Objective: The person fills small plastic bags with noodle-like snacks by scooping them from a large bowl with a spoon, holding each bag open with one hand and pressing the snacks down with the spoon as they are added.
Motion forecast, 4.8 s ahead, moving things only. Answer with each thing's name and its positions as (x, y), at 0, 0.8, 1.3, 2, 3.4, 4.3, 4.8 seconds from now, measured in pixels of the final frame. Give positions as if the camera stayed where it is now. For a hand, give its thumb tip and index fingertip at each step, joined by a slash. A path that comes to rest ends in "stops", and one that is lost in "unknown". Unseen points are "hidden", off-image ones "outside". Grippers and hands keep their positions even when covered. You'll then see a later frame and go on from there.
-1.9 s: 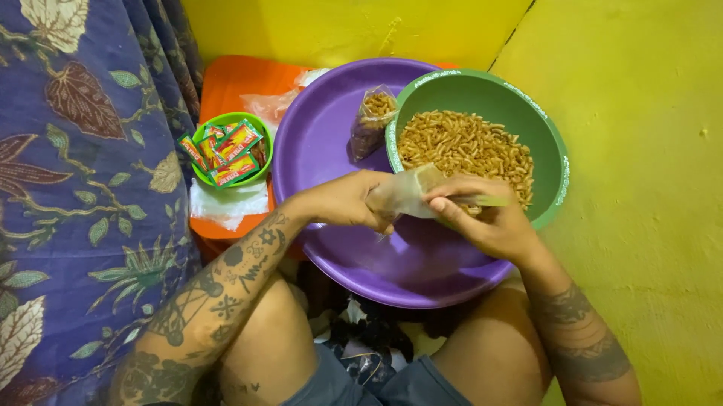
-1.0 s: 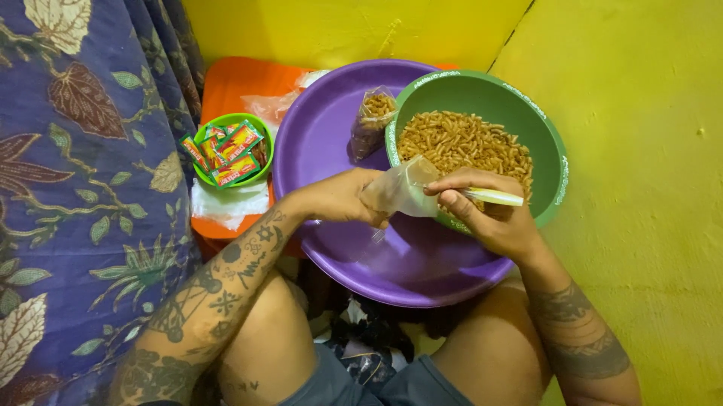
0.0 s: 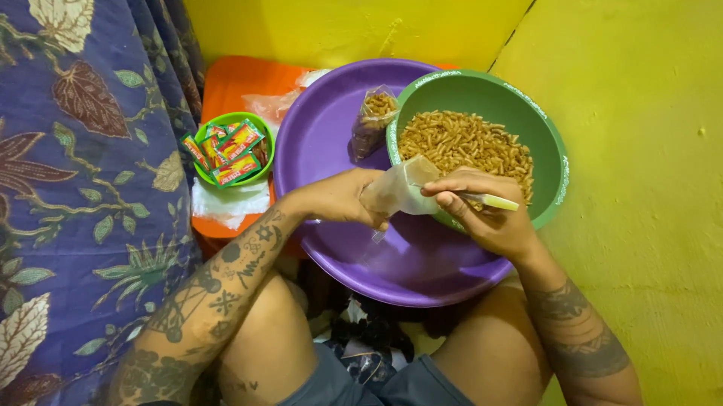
metal spoon: (459, 195) (441, 199) (443, 200) (454, 196) (451, 199) (436, 207) (435, 204)
left hand: (384, 234)/(391, 204) (390, 231)/(394, 207) (393, 223)/(395, 203) (392, 219)/(390, 202) (389, 223)/(391, 203) (392, 229)/(390, 211) (393, 231)/(389, 209)
right hand: (436, 197)/(428, 191) (430, 204)/(419, 197) (429, 204)/(419, 197) (431, 197)/(421, 188) (430, 200)/(420, 194) (421, 209)/(413, 206) (420, 209)/(412, 204)

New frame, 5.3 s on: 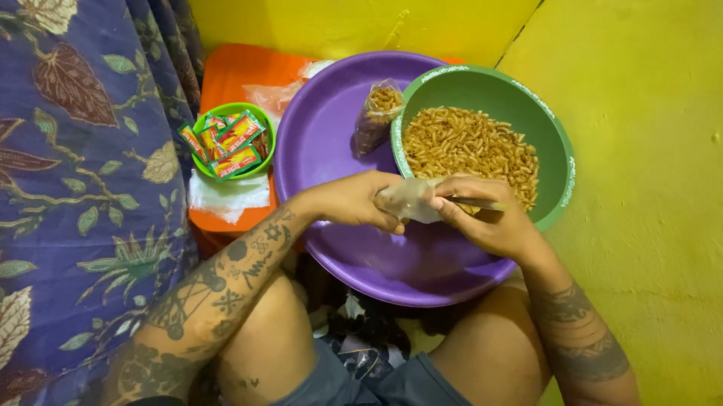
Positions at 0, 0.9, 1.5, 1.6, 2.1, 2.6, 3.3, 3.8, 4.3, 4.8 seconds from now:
clear plastic bag: (401, 201) (399, 192) (387, 180) (386, 171) (392, 188) (396, 188) (395, 197) stops
metal spoon: (450, 200) (466, 195) (490, 165) (515, 144) (503, 148) (507, 148) (503, 151) (509, 152) (452, 191) (447, 201)
left hand: (404, 237)/(404, 215) (396, 225)/(397, 203) (384, 209)/(386, 186) (381, 205)/(385, 181) (386, 218)/(389, 194) (386, 216)/(388, 201) (388, 225)/(389, 208) (390, 224)/(390, 211) (390, 231)/(398, 205) (392, 229)/(398, 206)
right hand: (437, 204)/(428, 201) (441, 195)/(431, 189) (489, 162)/(472, 157) (520, 138)/(499, 134) (501, 146)/(494, 146) (511, 139)/(498, 146) (503, 143)/(489, 154) (509, 143)/(493, 155) (435, 188)/(418, 182) (430, 202)/(417, 194)

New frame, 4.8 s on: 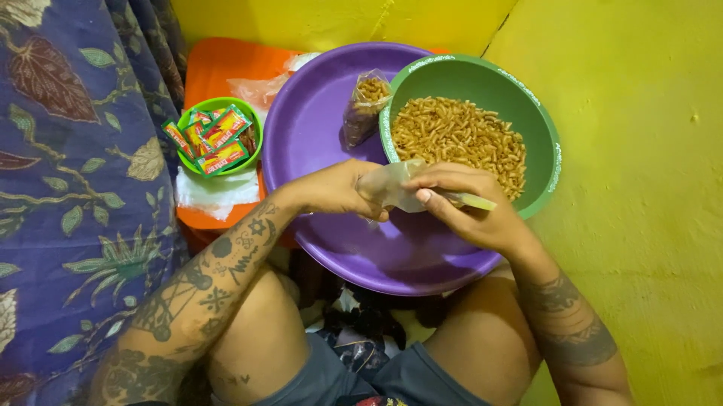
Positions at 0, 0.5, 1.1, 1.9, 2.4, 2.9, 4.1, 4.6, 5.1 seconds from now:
metal spoon: (438, 193) (431, 200) (422, 196) (432, 191) (435, 190) (436, 192) (454, 185) (452, 181) (440, 187)
left hand: (384, 222)/(390, 199) (382, 228)/(390, 202) (384, 223)/(388, 196) (383, 223)/(396, 193) (395, 218)/(404, 188) (389, 215)/(401, 176) (386, 214)/(400, 177) (384, 209)/(395, 183) (387, 212)/(392, 192)
right hand: (421, 194)/(408, 186) (416, 205)/(402, 198) (411, 209)/(408, 190) (414, 197)/(414, 189) (418, 195)/(416, 187) (417, 195)/(414, 191) (427, 184)/(416, 180) (428, 181)/(417, 177) (416, 192)/(408, 182)

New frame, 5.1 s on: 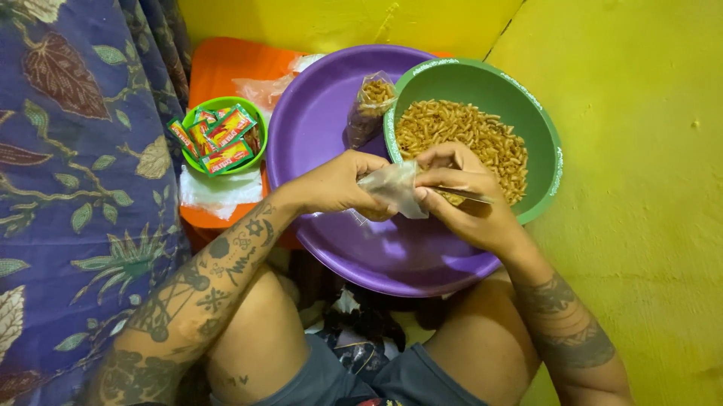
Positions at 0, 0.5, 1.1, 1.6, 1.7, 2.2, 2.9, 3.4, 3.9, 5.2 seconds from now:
clear plastic bag: (390, 189) (395, 199) (400, 192) (405, 193) (406, 193) (402, 198) (402, 196) (401, 196) (396, 191) (395, 176)
metal spoon: (441, 189) (447, 186) (477, 180) (473, 187) (474, 186) (452, 192) (448, 194) (440, 196) (437, 194) (499, 139)
left hand: (388, 213)/(393, 194) (392, 229)/(397, 207) (386, 230)/(398, 204) (401, 223)/(407, 205) (395, 227)/(405, 203) (396, 237)/(406, 210) (396, 227)/(402, 204) (394, 224)/(405, 202) (396, 224)/(406, 201) (386, 216)/(391, 194)
right hand: (417, 194)/(409, 184) (422, 187)/(412, 182) (442, 177)/(432, 172) (442, 185)/(436, 179) (444, 184)/(437, 176) (432, 195)/(429, 193) (431, 193)/(430, 192) (427, 197)/(420, 194) (425, 193)/(415, 187) (495, 135)/(487, 132)

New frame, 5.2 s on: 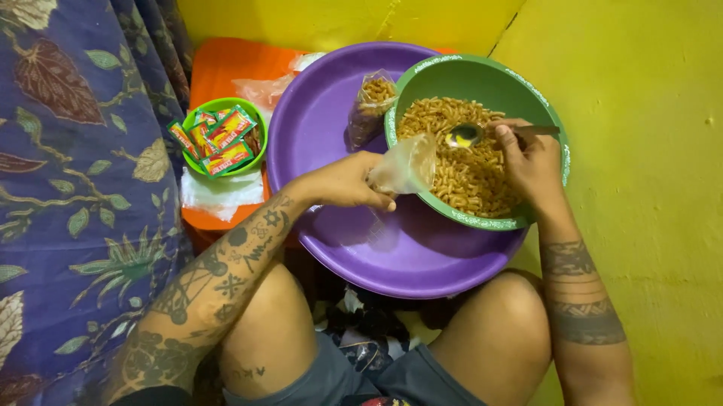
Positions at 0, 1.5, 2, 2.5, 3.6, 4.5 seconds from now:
clear plastic bag: (398, 171) (402, 171) (402, 181) (398, 185) (395, 184) (386, 188)
metal spoon: (503, 132) (516, 124) (467, 165) (438, 176) (428, 190) (440, 198)
left hand: (389, 212)/(394, 189) (390, 208)/(396, 187) (398, 215)/(403, 201) (395, 223)/(399, 204) (394, 219)/(399, 200) (382, 217)/(389, 199)
right hand: (499, 128)/(490, 126) (513, 114)/(492, 132) (446, 160)/(435, 164) (424, 179)/(414, 179) (421, 186)/(411, 180) (421, 189)/(409, 185)

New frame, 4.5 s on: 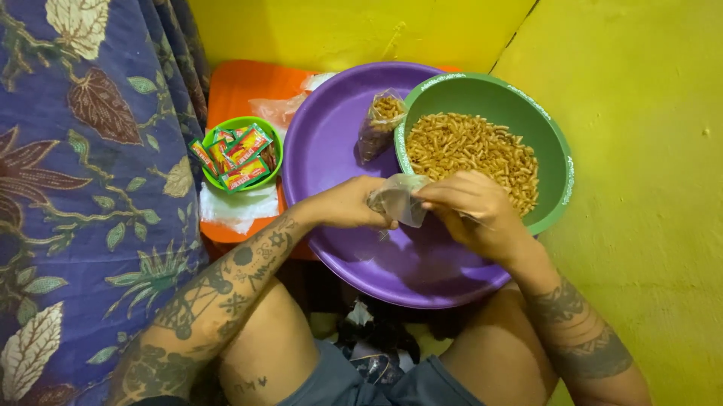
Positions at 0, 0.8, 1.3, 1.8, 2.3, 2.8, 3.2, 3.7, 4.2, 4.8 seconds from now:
clear plastic bag: (395, 201) (369, 152) (384, 155) (382, 164) (380, 172) (395, 189) (399, 190) (398, 201) (396, 214) (392, 204)
metal spoon: (448, 210) (522, 144) (525, 152) (528, 149) (532, 143) (448, 178) (445, 181) (458, 184) (435, 196) (423, 195)
left hand: (391, 229)/(398, 210) (387, 187)/(388, 160) (391, 181)/(390, 157) (384, 186)/(382, 172) (381, 194)/(381, 178) (397, 218)/(403, 208) (405, 228)/(406, 208) (397, 235)/(396, 211) (400, 199)/(392, 186) (377, 191)/(374, 187)
right hand: (429, 201)/(418, 198) (517, 140)/(494, 132) (523, 148)/(516, 148) (528, 142)/(514, 150) (525, 137)/(508, 145) (435, 177)/(430, 177) (427, 182)/(417, 172) (437, 187)/(424, 182) (418, 198)/(410, 196) (418, 200)/(415, 195)

